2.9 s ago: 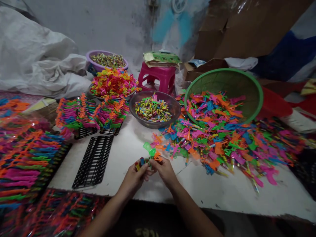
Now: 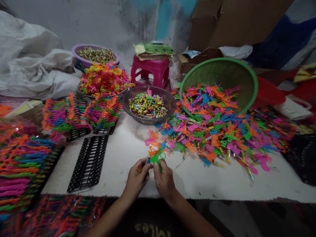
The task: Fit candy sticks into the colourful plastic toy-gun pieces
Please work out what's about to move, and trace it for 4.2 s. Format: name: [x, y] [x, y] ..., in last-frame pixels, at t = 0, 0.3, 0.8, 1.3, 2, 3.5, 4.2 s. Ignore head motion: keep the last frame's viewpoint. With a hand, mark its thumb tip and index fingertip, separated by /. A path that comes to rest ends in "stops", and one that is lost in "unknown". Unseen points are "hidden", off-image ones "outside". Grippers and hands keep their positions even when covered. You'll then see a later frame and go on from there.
bunch of candy sticks: [142, 167] [142, 169] [135, 163] [137, 160] hidden hidden hidden
green toy gun: [156, 158] [156, 158] [195, 133] hidden hidden hidden hidden
orange and blue toy gun: [156, 145] [156, 145] [156, 145] [146, 161] [146, 161] [168, 144] hidden
left hand: [151, 163]/[152, 161] [150, 166]/[152, 161] [146, 159]/[144, 155] [141, 161]/[142, 155] [144, 160]/[147, 157] [157, 160]/[156, 153] [147, 140]/[149, 136]
right hand: [155, 164]/[154, 169] [155, 163]/[156, 170] [191, 138]/[197, 137] [152, 165]/[148, 158] [159, 162]/[156, 159] [168, 147]/[171, 156] [159, 119]/[152, 115]

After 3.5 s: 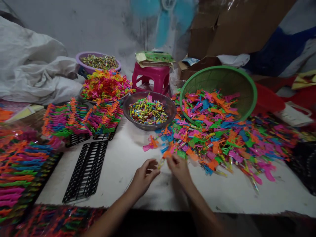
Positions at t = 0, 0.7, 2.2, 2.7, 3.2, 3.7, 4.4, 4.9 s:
pink and orange toy gun: [150, 145] [150, 145] [150, 145] [150, 145] [150, 145] [152, 147] [151, 155] [154, 153]
handful of candy sticks: hidden hidden [154, 173] [162, 158] [144, 165] [138, 162] [132, 160] [137, 165]
left hand: [157, 168]/[156, 161] [147, 147]/[149, 142] [143, 165]/[147, 170] [147, 157]/[143, 157] [152, 170]/[153, 165] [146, 165]/[146, 163] [144, 163]/[141, 163] [148, 165]/[144, 162]
right hand: [169, 155]/[171, 164] [159, 125]/[152, 121] [148, 176]/[146, 170] [154, 157]/[156, 157] [146, 156]/[147, 162] [149, 147]/[149, 151] [158, 156]/[155, 148] [153, 156]/[156, 163]

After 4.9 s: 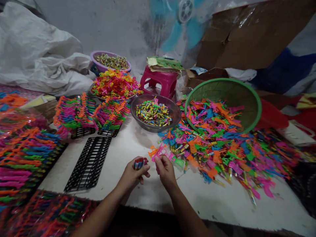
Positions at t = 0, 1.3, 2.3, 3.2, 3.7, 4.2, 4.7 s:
pink and orange toy gun: [157, 155] [168, 156] [168, 156] [168, 156] hidden hidden hidden
handful of candy sticks: [140, 163] [131, 145] [136, 147] [136, 146] [112, 146] [119, 152] [129, 155]
orange and pink toy gun: hidden hidden hidden hidden [149, 154] [152, 156] [144, 169]
orange and green toy gun: hidden hidden hidden hidden [123, 146] [129, 147] [129, 147]
left hand: [151, 165]/[147, 162] [139, 144]/[139, 144] [144, 147]/[144, 147] [143, 146]/[143, 147] [122, 141]/[121, 144] [129, 149]/[128, 146] [142, 155]/[141, 156]
right hand: [157, 157]/[158, 165] [153, 121]/[150, 119] [184, 111]/[190, 107] [209, 110]/[212, 107] [153, 147]/[152, 144] [155, 147]/[155, 145] [158, 151]/[153, 145]

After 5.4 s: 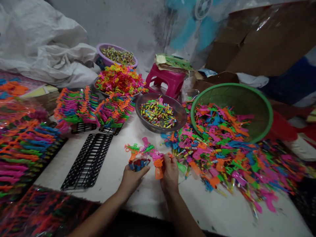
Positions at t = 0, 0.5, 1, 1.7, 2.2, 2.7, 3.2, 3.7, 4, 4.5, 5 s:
handful of candy sticks: [139, 165] [143, 169] [146, 170] [137, 159] [140, 163] [146, 168] [131, 158] [140, 162] [139, 165] [132, 156] [140, 158]
orange and pink toy gun: [159, 167] [162, 163] [172, 157] hidden hidden hidden hidden hidden hidden hidden hidden
pink and green toy gun: [152, 151] [152, 151] [152, 151] [156, 147] [153, 154] [160, 153] hidden hidden hidden hidden hidden
pink and blue toy gun: [145, 143] [145, 143] [145, 143] [145, 143] [145, 143] [145, 143] [146, 141] [155, 154] [155, 154] [181, 153] hidden
orange and green toy gun: [133, 151] [133, 151] [133, 151] [133, 151] [133, 151] [133, 151] [133, 151] [133, 151] [133, 151] [132, 149] [153, 157]
left hand: [149, 166]/[147, 160] [149, 169]/[151, 163] [151, 172]/[151, 167] [145, 160]/[143, 156] [148, 163]/[147, 160] [153, 170]/[153, 163] [140, 157]/[136, 156] [148, 161]/[147, 157] [148, 163]/[148, 161] [138, 158]/[137, 155] [149, 158]/[148, 163]
right hand: [166, 154]/[166, 156] [159, 158]/[160, 158] [171, 153]/[171, 155] [157, 151]/[157, 157] [153, 158]/[153, 163] [165, 158]/[165, 164] [151, 148]/[144, 143] [155, 151]/[154, 155] [155, 153]/[154, 158] [184, 147]/[191, 147] [156, 155]/[152, 159]

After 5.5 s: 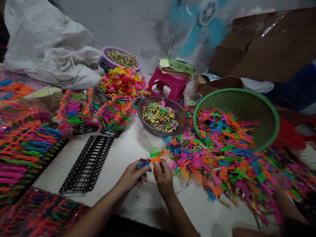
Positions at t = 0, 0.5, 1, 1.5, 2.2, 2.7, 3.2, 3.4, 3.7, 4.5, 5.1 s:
handful of candy sticks: [143, 164] [144, 170] [137, 159] [138, 158] [133, 156] [131, 151] [130, 153] [136, 158] [139, 167] [135, 163] [123, 161]
blue-capped candy stick: hidden hidden hidden hidden hidden hidden [153, 160] [155, 186] hidden hidden [139, 172]
left hand: [149, 166]/[150, 168] [152, 173]/[151, 180] [144, 159]/[144, 154] [143, 158]/[144, 158] [137, 154]/[138, 156] [138, 151]/[137, 150] [136, 153]/[137, 151] [142, 160]/[144, 156] [146, 176]/[149, 173] [142, 168]/[145, 164] [131, 160]/[132, 158]
right hand: [156, 162]/[156, 170] [155, 166]/[154, 172] [200, 143]/[202, 143] [194, 135]/[192, 131] [161, 137]/[162, 142] [157, 129]/[155, 128] [154, 147]/[153, 148] [148, 175]/[147, 175] [145, 167]/[144, 163] [149, 155]/[151, 151] [140, 165]/[140, 159]

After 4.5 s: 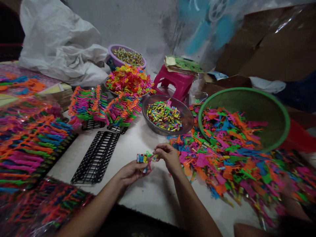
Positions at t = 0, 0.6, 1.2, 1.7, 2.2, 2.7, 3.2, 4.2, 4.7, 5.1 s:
handful of candy sticks: [142, 159] [130, 156] [133, 158] [133, 155] [137, 160] [140, 160] [138, 159] [144, 161] [140, 148] [138, 146]
pink and green toy gun: [149, 161] [148, 158] [156, 151] [156, 151] [156, 151] [156, 151] [158, 151] [161, 151] hidden hidden
blue-capped candy stick: hidden [145, 167] [144, 171] [149, 185] [149, 185] hidden hidden hidden hidden hidden
left hand: [148, 163]/[151, 160] [137, 155]/[138, 153] [143, 158]/[141, 157] [142, 155]/[140, 154] [144, 163]/[144, 165] [149, 164]/[148, 160] [146, 162]/[144, 156] [154, 164]/[154, 158] [147, 149]/[147, 147] [143, 144]/[146, 146]
right hand: [156, 151]/[157, 148] [146, 161]/[146, 155] [148, 159]/[146, 155] [155, 154]/[154, 151] [147, 165]/[147, 161] [150, 158]/[147, 165] [153, 154]/[157, 156] [162, 157]/[163, 160] [175, 124]/[172, 122] [172, 122]/[170, 119]

